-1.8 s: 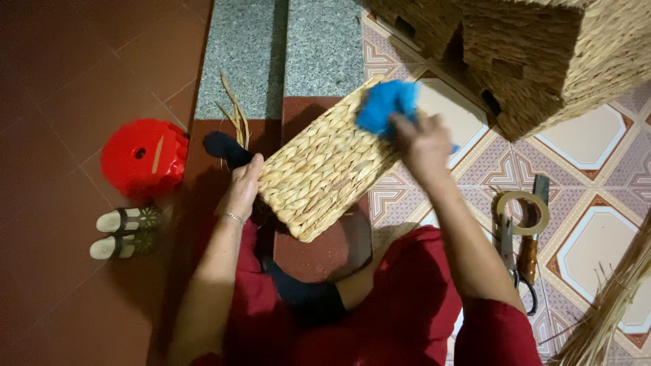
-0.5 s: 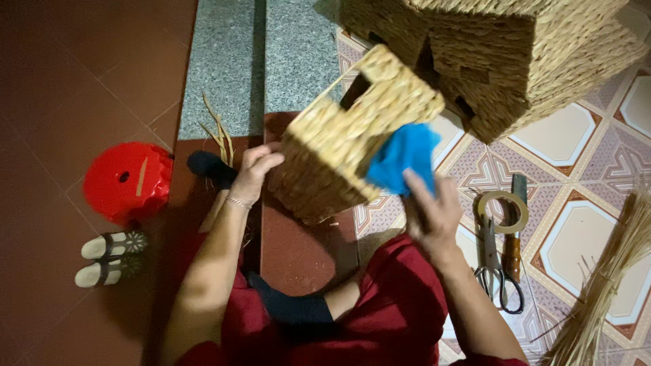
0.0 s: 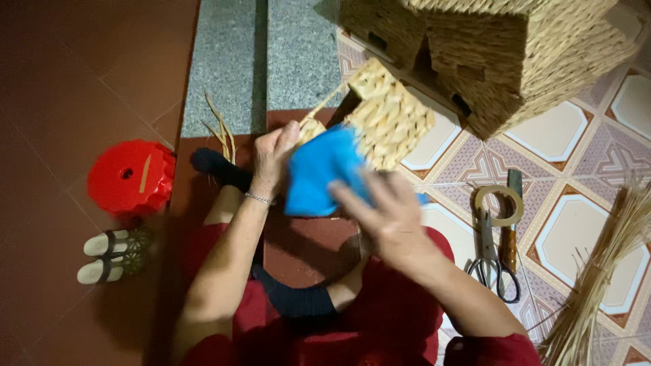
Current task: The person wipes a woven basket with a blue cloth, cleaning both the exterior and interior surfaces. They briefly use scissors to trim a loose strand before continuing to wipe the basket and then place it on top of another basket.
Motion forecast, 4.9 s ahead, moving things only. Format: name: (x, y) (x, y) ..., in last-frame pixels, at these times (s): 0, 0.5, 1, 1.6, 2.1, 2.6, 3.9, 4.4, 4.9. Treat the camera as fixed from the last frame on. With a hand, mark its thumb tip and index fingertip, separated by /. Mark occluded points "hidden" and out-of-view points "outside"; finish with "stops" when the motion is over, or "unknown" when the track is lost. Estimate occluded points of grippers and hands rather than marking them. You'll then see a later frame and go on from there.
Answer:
rectangular woven basket: (361, 137) (344, 156) (347, 149) (339, 146) (344, 131) (333, 144) (301, 183) (304, 189) (313, 176)
blue cloth: (325, 171) (371, 95) (406, 69) (324, 115) (283, 172) (384, 85) (363, 221) (376, 161) (329, 258)
left hand: (291, 124)/(301, 139) (295, 120)/(295, 139) (290, 117)/(288, 139) (276, 116)/(279, 136) (272, 115)/(279, 135) (272, 114)/(280, 133) (240, 182)/(242, 164) (236, 211)/(231, 203) (222, 207)/(240, 203)
right hand: (355, 202)/(333, 185) (372, 135)/(370, 111) (404, 100)/(402, 76) (342, 145)/(333, 127) (312, 204)/(288, 182) (379, 129)/(383, 98) (361, 243)/(365, 226) (373, 190)/(381, 164) (357, 285)/(332, 262)

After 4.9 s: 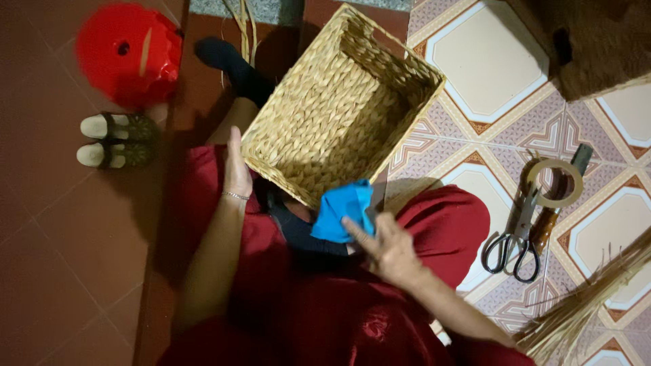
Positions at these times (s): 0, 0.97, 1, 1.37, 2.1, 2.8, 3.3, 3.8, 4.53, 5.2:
rectangular woven basket: (341, 107) (345, 129) (345, 129) (338, 134) (333, 132) (336, 127) (334, 116) (327, 115) (344, 105) (350, 107)
blue cloth: (344, 211) (436, 122) (436, 123) (430, 125) (426, 127) (425, 124) (378, 142) (413, 94) (390, 123) (285, 49)
left hand: (230, 126)/(251, 121) (318, 220)/(319, 212) (317, 222)/(318, 214) (315, 223)/(322, 214) (350, 209)/(348, 199) (351, 204)/(348, 202) (357, 198)/(348, 200) (362, 194)/(350, 194) (364, 207)/(358, 187) (360, 205)/(356, 199)
right hand: (366, 243)/(347, 219) (423, 137)/(442, 116) (422, 137)/(441, 117) (419, 141)/(437, 121) (413, 141)/(431, 121) (413, 143)/(431, 123) (384, 184)/(382, 154) (415, 128)/(414, 102) (406, 147)/(393, 126) (323, 63)/(293, 52)

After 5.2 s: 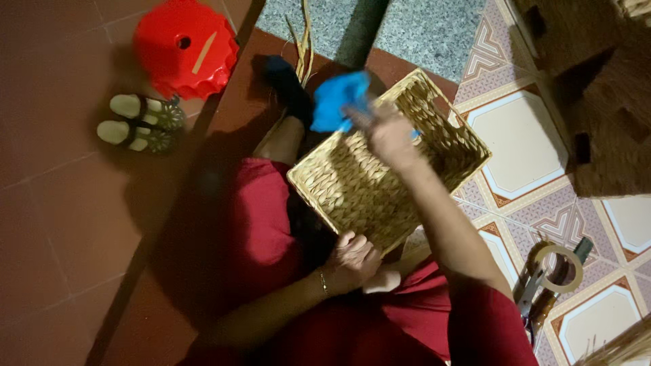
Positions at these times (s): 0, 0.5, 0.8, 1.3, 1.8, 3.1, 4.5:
rectangular woven basket: (387, 168) (395, 157) (381, 175) (377, 169) (378, 169) (413, 187) (411, 182)
blue cloth: (341, 102) (286, 175) (392, 74) (479, 144) (372, 248) (427, 208) (347, 206)
left hand: (375, 262)/(373, 256) (375, 261)/(375, 255) (374, 268)/(372, 252) (369, 259)/(365, 237) (302, 169)/(295, 153) (347, 199)/(355, 175) (334, 175)/(316, 134)
right hand: (372, 122)/(348, 106) (325, 197)/(290, 187) (408, 103)/(392, 81) (481, 168)/(479, 147) (408, 275)/(384, 248) (430, 228)/(425, 211) (340, 209)/(347, 185)

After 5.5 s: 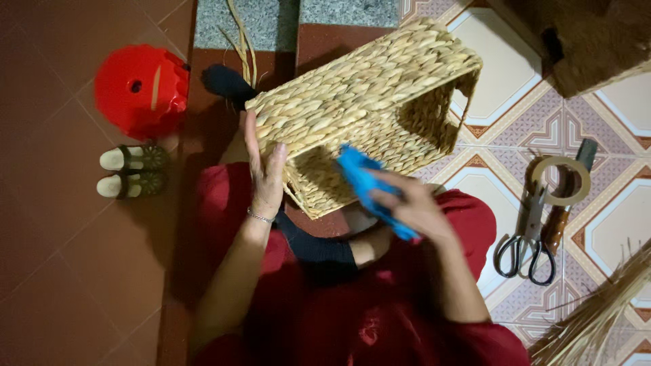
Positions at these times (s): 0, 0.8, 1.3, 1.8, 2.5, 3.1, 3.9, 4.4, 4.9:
rectangular woven basket: (361, 114) (365, 121) (365, 118) (350, 126) (367, 140) (375, 149) (382, 141) (375, 153) (381, 156)
blue cloth: (368, 185) (313, 148) (324, 136) (479, 85) (498, 123) (308, 145) (294, 155) (495, 92) (298, 204)
left hand: (281, 145)/(252, 111) (292, 161)/(268, 124) (291, 161)/(262, 120) (284, 159)/(258, 120) (302, 196)/(286, 157) (318, 217)/(262, 157) (328, 201)/(293, 161) (328, 210)/(273, 156) (323, 223)/(306, 189)
right hand: (377, 198)/(371, 175) (348, 188)/(317, 158) (342, 166)/(322, 146) (464, 123)/(484, 87) (499, 131)/(507, 106) (322, 180)/(312, 153) (316, 196)/(297, 164) (494, 138)/(488, 99) (329, 230)/(307, 212)

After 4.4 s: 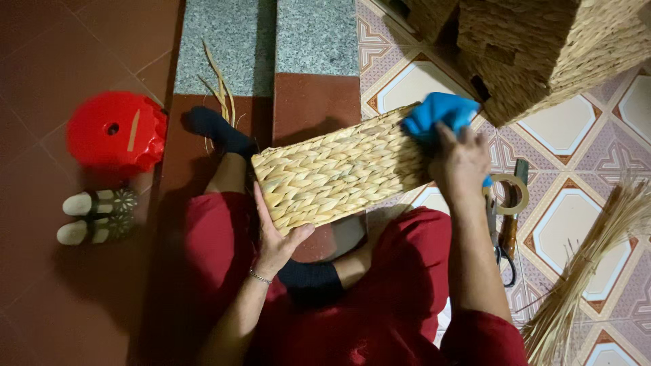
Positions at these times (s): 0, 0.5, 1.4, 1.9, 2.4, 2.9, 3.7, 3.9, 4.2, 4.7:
rectangular woven basket: (348, 171) (353, 178) (361, 174) (355, 152) (356, 155) (356, 157) (358, 155) stops
blue cloth: (439, 118) (283, 217) (472, 159) (472, 158) (317, 182) (422, 134) (413, 116) (294, 142) (331, 129) (300, 161)
left hand: (310, 224)/(256, 179) (304, 244)/(286, 212) (299, 216)/(260, 174) (313, 223)/(275, 192) (322, 226)/(283, 194) (329, 222)/(286, 190) (334, 221)/(289, 190) (329, 226)/(296, 197) (329, 222)/(287, 193) (329, 223)/(289, 192)
right hand: (445, 155)/(435, 124) (313, 241)/(291, 223) (467, 173)/(476, 145) (464, 171)/(479, 148) (327, 212)/(322, 190) (420, 159)/(420, 135) (406, 144)/(413, 117) (313, 173)/(297, 151) (355, 150)/(336, 131) (315, 188)/(304, 164)

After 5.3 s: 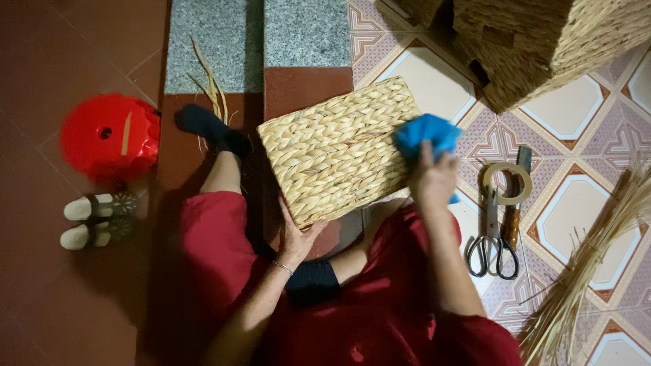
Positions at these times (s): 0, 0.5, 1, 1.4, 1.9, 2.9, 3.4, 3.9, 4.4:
blue cloth: (427, 138) (335, 178) (302, 178) (386, 115) (263, 164) (320, 197) (445, 149) (447, 147) (454, 154)
left hand: (327, 218)/(279, 186) (324, 222)/(299, 200) (328, 227)/(310, 201) (326, 230)/(297, 197) (322, 233)/(303, 202) (303, 235)/(287, 203) (278, 141)/(247, 135) (286, 141)/(251, 117) (310, 199)/(272, 166)
right hand: (422, 165)/(423, 140) (358, 202)/(341, 184) (321, 205)/(305, 183) (401, 143)/(388, 119) (284, 189)/(264, 168) (340, 219)/(324, 203) (446, 151)/(452, 136) (447, 145)/(446, 133) (455, 151)/(458, 136)

